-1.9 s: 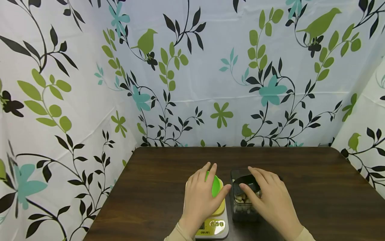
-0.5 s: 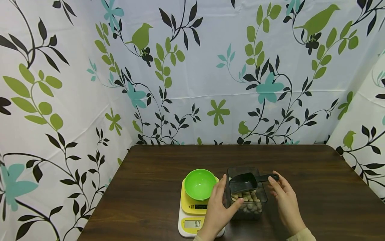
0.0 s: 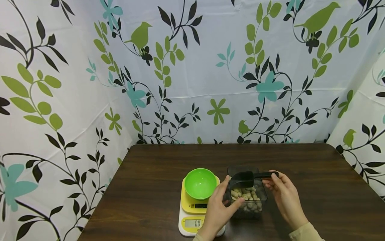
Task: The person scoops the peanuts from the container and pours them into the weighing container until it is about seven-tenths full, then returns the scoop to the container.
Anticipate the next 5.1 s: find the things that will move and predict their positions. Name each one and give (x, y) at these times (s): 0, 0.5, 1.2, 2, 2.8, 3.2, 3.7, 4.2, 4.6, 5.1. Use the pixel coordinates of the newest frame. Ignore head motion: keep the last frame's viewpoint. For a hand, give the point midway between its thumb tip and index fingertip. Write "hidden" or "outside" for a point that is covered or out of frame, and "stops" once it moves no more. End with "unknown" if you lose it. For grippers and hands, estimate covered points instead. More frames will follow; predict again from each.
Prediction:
black plastic scoop: (249, 178) (257, 175) (253, 180) (252, 182) (252, 181) (253, 179) (253, 178) (253, 177) (252, 178) (250, 178)
right hand: (267, 172) (269, 164) (262, 172) (263, 178) (264, 179) (267, 179) (267, 178) (267, 180) (266, 180) (262, 180)

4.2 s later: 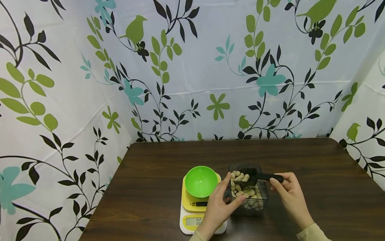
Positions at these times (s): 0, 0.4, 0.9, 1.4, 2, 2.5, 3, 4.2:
black plastic scoop: (254, 176) (253, 177) (251, 177) (252, 177) (256, 176) (258, 176) (256, 165) (219, 163)
scoopful of peanuts: (239, 177) (239, 177) (238, 176) (239, 177) (240, 176) (242, 174) (239, 163) (207, 165)
left hand: (233, 183) (233, 183) (233, 183) (233, 183) (233, 182) (233, 183) (226, 177) (192, 178)
right hand: (269, 177) (267, 178) (263, 177) (267, 176) (273, 179) (277, 179) (275, 169) (233, 161)

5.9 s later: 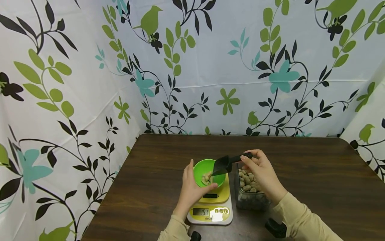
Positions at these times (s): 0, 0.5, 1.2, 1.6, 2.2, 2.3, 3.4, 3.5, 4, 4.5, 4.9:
black plastic scoop: (228, 163) (247, 150) (267, 162) (267, 165) (261, 170) (261, 170) (260, 176) (260, 176) (260, 175) (258, 176) (258, 172)
left hand: (202, 170) (219, 162) (244, 171) (247, 173) (246, 174) unknown
right hand: (240, 155) (266, 143) (281, 150) (273, 153) (267, 164) (267, 166) (271, 175) (270, 175) (271, 173) (268, 172) (271, 167)

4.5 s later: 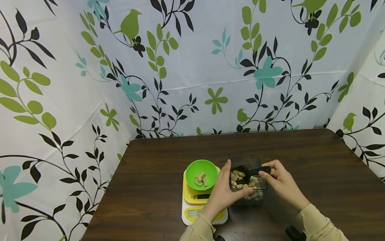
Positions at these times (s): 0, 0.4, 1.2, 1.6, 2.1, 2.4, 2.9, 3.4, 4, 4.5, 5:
black plastic scoop: (247, 173) (248, 169) (249, 169) (250, 169) (250, 170) (253, 171) (255, 173) (256, 173) (255, 163) (235, 151) (225, 155)
scoopful of peanuts: (238, 176) (238, 176) (238, 174) (237, 173) (237, 175) (238, 175) (239, 176) (239, 175) (237, 164) (219, 153) (210, 158)
right hand: (257, 168) (259, 164) (260, 163) (264, 163) (264, 166) (268, 167) (271, 172) (272, 174) (271, 163) (251, 151) (238, 152)

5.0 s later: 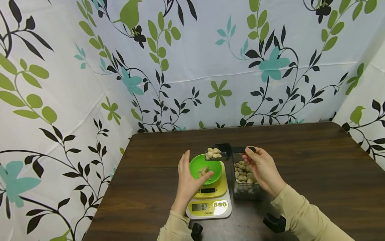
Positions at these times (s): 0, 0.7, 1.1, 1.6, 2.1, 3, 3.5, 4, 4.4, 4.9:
black plastic scoop: (230, 151) (226, 155) (224, 157) (224, 157) (227, 155) (261, 152) (262, 163) (261, 164) (261, 166) (260, 168)
scoopful of peanuts: (214, 153) (211, 159) (211, 161) (208, 169) (206, 171) hidden hidden hidden hidden hidden
left hand: (198, 160) (199, 167) (200, 168) (200, 168) (200, 167) (237, 163) (242, 166) (241, 166) unknown
right hand: (243, 148) (237, 151) (236, 151) (233, 149) (237, 145) (267, 135) (260, 145) (257, 147) (258, 150) (261, 151)

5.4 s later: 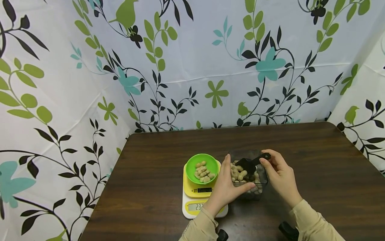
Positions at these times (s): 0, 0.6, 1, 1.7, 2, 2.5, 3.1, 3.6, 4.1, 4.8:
black plastic scoop: (250, 165) (253, 164) (250, 166) (250, 167) (248, 168) (250, 164) (248, 163) (254, 163) (256, 162) (258, 159)
scoopful of peanuts: hidden hidden hidden (236, 168) (236, 167) (238, 166) (238, 163) (239, 162) (241, 161) (242, 158)
right hand: (258, 155) (263, 155) (260, 158) (261, 163) (258, 167) (264, 164) (264, 162) (271, 162) (274, 164) (277, 162)

